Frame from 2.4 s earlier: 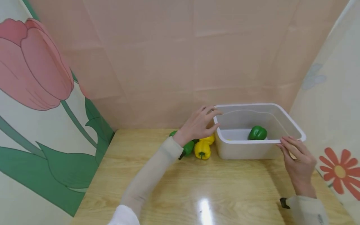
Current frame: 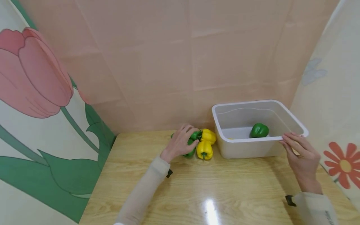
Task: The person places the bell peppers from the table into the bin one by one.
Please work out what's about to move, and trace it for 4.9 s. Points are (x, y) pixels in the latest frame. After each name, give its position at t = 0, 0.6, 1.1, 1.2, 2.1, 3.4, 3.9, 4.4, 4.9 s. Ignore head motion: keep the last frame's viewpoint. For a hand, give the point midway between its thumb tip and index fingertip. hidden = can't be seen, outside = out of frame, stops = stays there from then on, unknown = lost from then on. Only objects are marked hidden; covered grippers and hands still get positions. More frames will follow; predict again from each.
left hand: (205, 136) (204, 140) (204, 143) (203, 143) (203, 146) (203, 151) (203, 150) (202, 149) (203, 147)

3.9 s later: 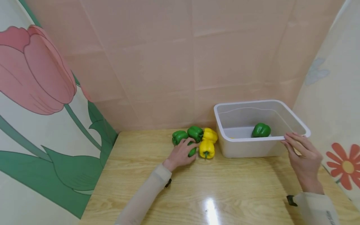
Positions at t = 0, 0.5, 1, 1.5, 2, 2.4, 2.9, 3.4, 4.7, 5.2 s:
green bell pepper: (191, 150) (190, 148) (191, 147) (191, 146) (191, 144) (193, 141) (193, 137) (195, 133) (202, 124) (204, 121)
left hand: (205, 149) (203, 148) (205, 146) (205, 145) (205, 143) (206, 140) (206, 136) (207, 133) (217, 124) (219, 121)

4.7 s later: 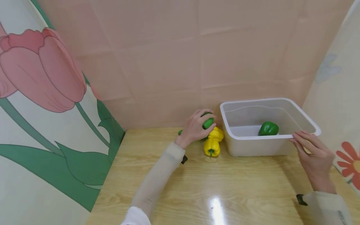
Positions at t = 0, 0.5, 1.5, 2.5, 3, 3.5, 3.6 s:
green bell pepper: (207, 122) (210, 119) (216, 112) (222, 108) (225, 105) (232, 102) (233, 102)
left hand: (222, 122) (225, 119) (231, 112) (238, 108) (241, 105) (248, 102) (250, 102)

